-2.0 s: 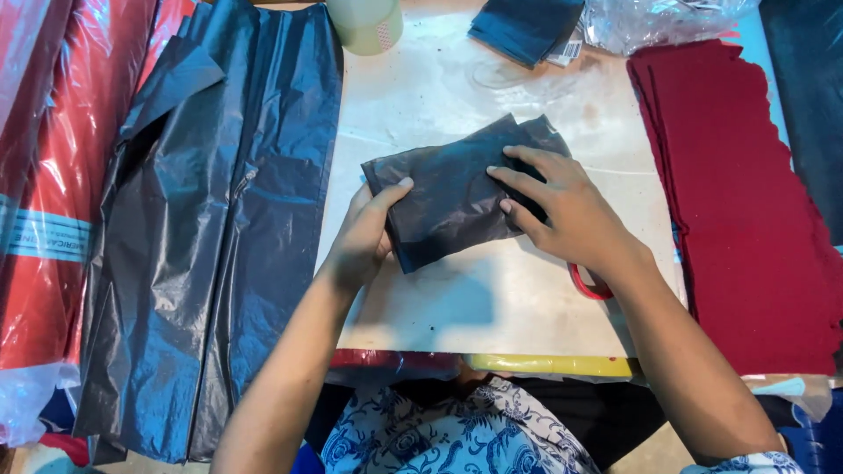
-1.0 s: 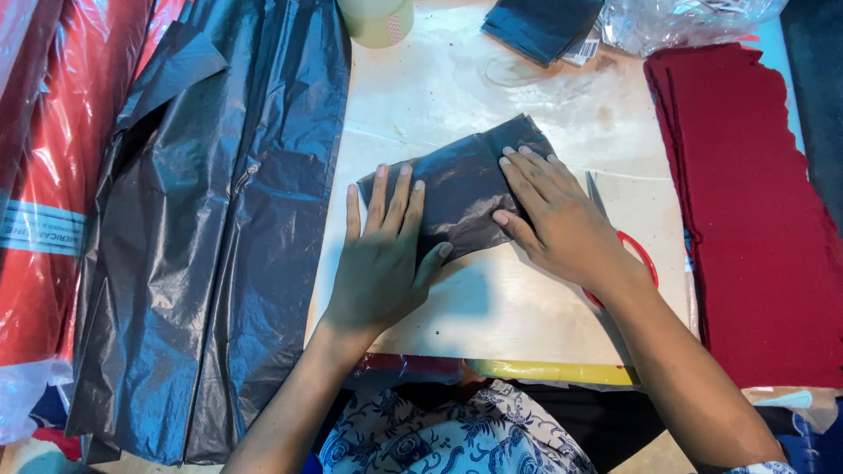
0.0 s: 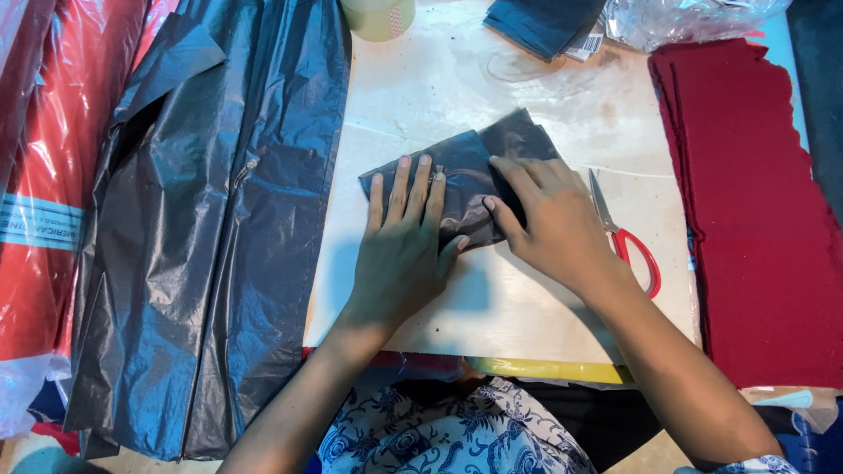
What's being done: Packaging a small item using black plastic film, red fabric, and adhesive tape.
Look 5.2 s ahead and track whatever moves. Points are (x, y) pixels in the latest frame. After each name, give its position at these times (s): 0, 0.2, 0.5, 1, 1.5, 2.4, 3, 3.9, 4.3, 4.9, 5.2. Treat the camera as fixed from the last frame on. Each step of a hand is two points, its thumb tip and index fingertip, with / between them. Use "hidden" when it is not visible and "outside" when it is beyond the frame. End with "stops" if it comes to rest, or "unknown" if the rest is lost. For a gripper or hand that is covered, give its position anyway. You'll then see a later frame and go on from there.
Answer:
small black plastic-wrapped package: (468, 188) (465, 188) (466, 188) (473, 189) (478, 191) (458, 197) (491, 207) (524, 244) (522, 242) (510, 249) (511, 247)
red-handled scissors: (616, 237) (616, 237) (616, 237) (606, 236) (621, 162) (640, 138) stops
left hand: (472, 239)/(443, 177) (470, 238)/(442, 178) (476, 240)/(443, 175) (480, 233)/(452, 167) (485, 248)/(462, 185) (382, 223)/(345, 193) (417, 179)/(386, 147) (558, 288)/(559, 252) (551, 298)/(559, 246) (478, 282)/(475, 221) (469, 290)/(451, 217)
right hand: (490, 200)/(495, 167) (488, 205)/(492, 164) (492, 209)/(492, 165) (582, 264)/(595, 206) (600, 173)/(615, 139) (546, 179)/(550, 155) (587, 212)/(595, 184) (619, 251)/(627, 218) (634, 243)/(655, 207) (518, 283)/(509, 221) (517, 295)/(511, 217)

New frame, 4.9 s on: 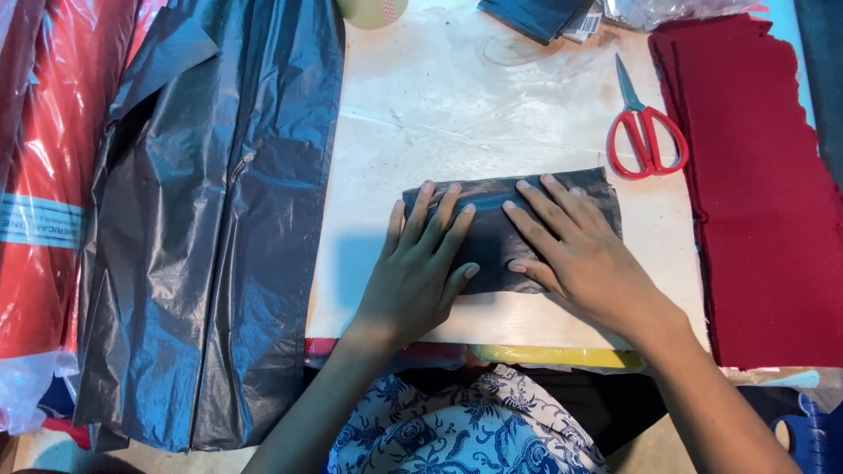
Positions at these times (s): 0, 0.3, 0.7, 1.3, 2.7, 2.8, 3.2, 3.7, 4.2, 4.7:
left hand: (477, 267)/(472, 206) (468, 276)/(448, 203) (471, 275)/(450, 201) (457, 289)/(427, 199) (412, 194)/(411, 191) (415, 193)/(413, 190) (414, 192)/(408, 193) (411, 188)/(409, 188) (414, 192)/(414, 187) (448, 188)/(446, 179)
right hand: (518, 268)/(507, 205) (517, 280)/(509, 201) (518, 274)/(515, 202) (531, 271)/(524, 201) (518, 185)/(514, 176) (521, 185)/(518, 178) (524, 180)/(521, 176) (532, 180)/(530, 176) (546, 182)/(543, 182) (561, 187)/(543, 186)

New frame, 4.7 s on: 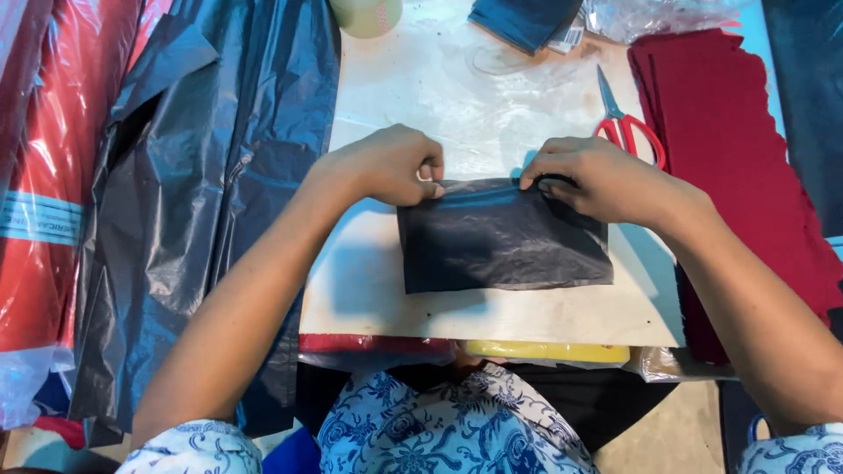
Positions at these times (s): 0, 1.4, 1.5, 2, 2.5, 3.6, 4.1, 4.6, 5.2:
small black plastic-wrapped package: (504, 234) (509, 238) (507, 241) (507, 245) (507, 246) stops
left hand: (441, 194)/(439, 185) (415, 196)/(423, 193) (416, 195)/(420, 195) (409, 202)/(415, 200) (410, 215)/(415, 218) (434, 237)/(433, 229) (453, 260)/(449, 234) (485, 270)/(473, 221) (491, 273)/(472, 225)
right hand: (549, 193)/(532, 193) (548, 209)/(546, 196) (548, 211)/(545, 193) (549, 210)/(550, 201) (560, 208)/(552, 205) (584, 217)/(562, 215) (594, 214)/(564, 208) (521, 243)/(519, 240) (508, 250)/(499, 228)

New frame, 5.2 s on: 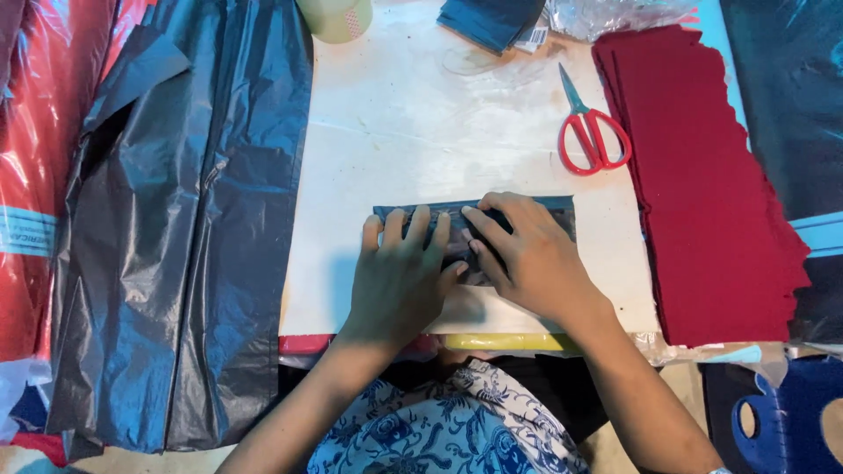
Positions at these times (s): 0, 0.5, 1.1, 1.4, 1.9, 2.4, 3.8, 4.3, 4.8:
clear tape roll with red core: (333, 7) (333, 7) (333, 7) outside (358, 7) (459, 150) stops
left hand: (462, 264)/(440, 217) (459, 257)/(440, 218) (447, 256)/(435, 219) (437, 254)/(429, 225) (436, 249)/(431, 224) (443, 246)/(440, 219) (457, 188)/(441, 147) stops
right hand: (475, 239)/(466, 218) (474, 238)/(468, 219) (436, 140)/(442, 145) outside (383, 59)/(390, 57) (474, 182)/(487, 123) (504, 178)/(501, 155) (487, 189)/(505, 168) (485, 193)/(503, 173)

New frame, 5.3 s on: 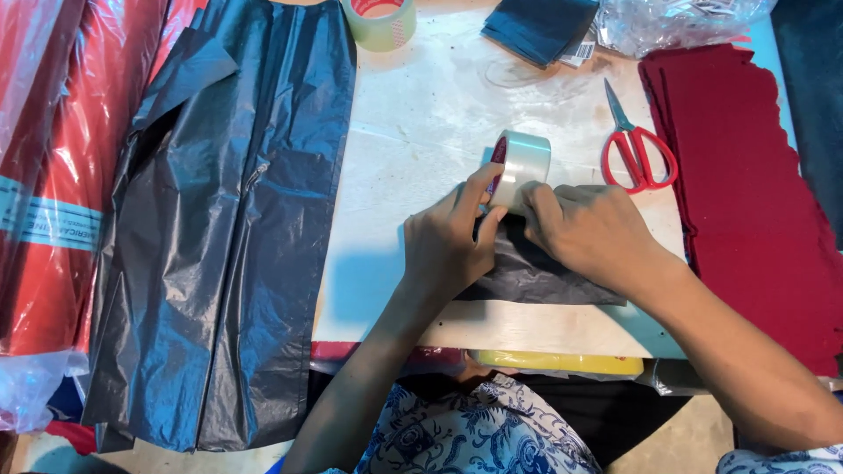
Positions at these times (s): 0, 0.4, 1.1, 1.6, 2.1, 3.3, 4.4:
clear tape roll with red core: (519, 170) (515, 166) (513, 158) (519, 157) (519, 156) (502, 133) (503, 136)
left hand: (502, 207)/(498, 164) (505, 201)/(496, 157) (517, 186)/(500, 143) (520, 189)/(508, 143) (522, 188)/(508, 145) (505, 158)/(507, 98) (508, 140)/(512, 84)
right hand: (530, 220)/(551, 203) (534, 186)/(549, 170) (542, 166)/(551, 154) (556, 164)/(558, 153) (558, 172)/(555, 160) (526, 121)/(529, 99) (520, 94)/(520, 95)

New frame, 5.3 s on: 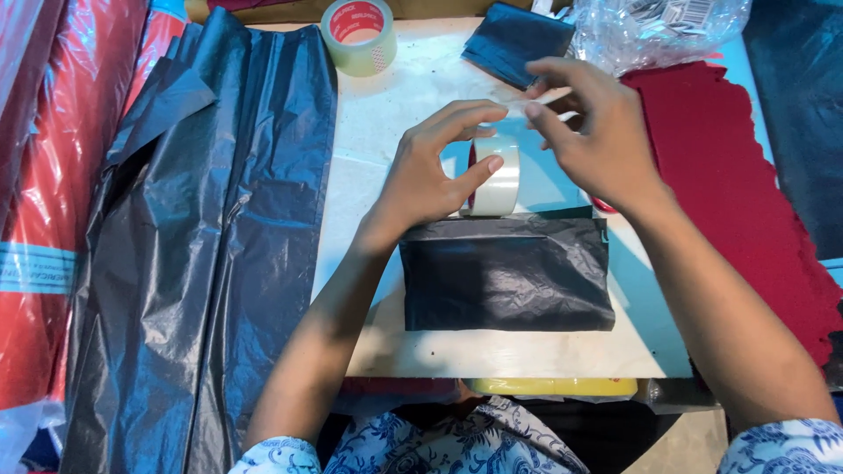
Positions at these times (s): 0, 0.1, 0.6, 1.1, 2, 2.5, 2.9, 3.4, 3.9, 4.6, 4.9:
red-handled scissors: (605, 203) (605, 203) (612, 143) (610, 132) (590, 145) (585, 169) (579, 177) stops
clear tape roll with red core: (493, 176) (495, 181) (497, 181) (494, 179) (491, 185) (494, 184) (475, 145) (436, 113) stops
cut strip of clear tape: hidden hidden hidden hidden hidden (499, 118) (471, 93) (412, 175) (432, 190) (457, 220) (455, 232)
left hand: (501, 163)/(505, 114) (504, 165)/(507, 116) (502, 170)/(507, 120) (502, 172)/(509, 120) (500, 181)/(508, 121) (498, 139)/(498, 105) (474, 142)/(460, 86) (423, 225)/(431, 193) (429, 237)/(440, 208) (444, 259)/(464, 243) (448, 265)/(465, 253)
right hand: (545, 117)/(546, 87) (582, 151)/(597, 129) (617, 175)/(615, 128) (602, 176)/(595, 130) (605, 163)/(586, 138) (596, 180)/(586, 138) (482, 129)/(485, 151) (455, 160)/(449, 128) (503, 235)/(506, 226) (510, 248)/(512, 246) (514, 258)/(515, 255)

